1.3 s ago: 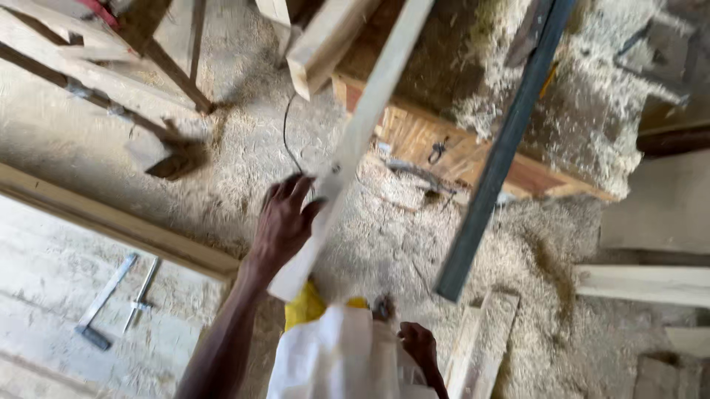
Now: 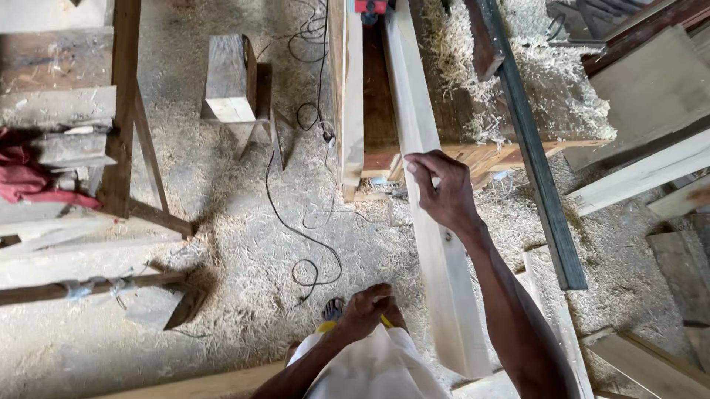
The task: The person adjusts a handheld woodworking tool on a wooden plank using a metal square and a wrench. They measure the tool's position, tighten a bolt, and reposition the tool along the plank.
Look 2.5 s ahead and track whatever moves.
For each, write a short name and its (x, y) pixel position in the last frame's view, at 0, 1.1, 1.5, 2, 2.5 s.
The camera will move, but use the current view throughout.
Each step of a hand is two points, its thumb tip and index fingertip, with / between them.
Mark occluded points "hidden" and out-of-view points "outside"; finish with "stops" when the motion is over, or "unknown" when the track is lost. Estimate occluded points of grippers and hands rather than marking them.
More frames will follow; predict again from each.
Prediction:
long pale wooden plank: (415, 111) (406, 19) stops
red and grey electric planer: (372, 8) outside outside outside (253, 16)
left hand: (390, 298)/(391, 285) outside outside outside (247, 100)/(273, 112)
right hand: (414, 165)/(410, 160) (372, 46)/(385, 29) (365, 42)/(367, 37) (378, 12)/(380, 11) (296, 18)/(291, 26)

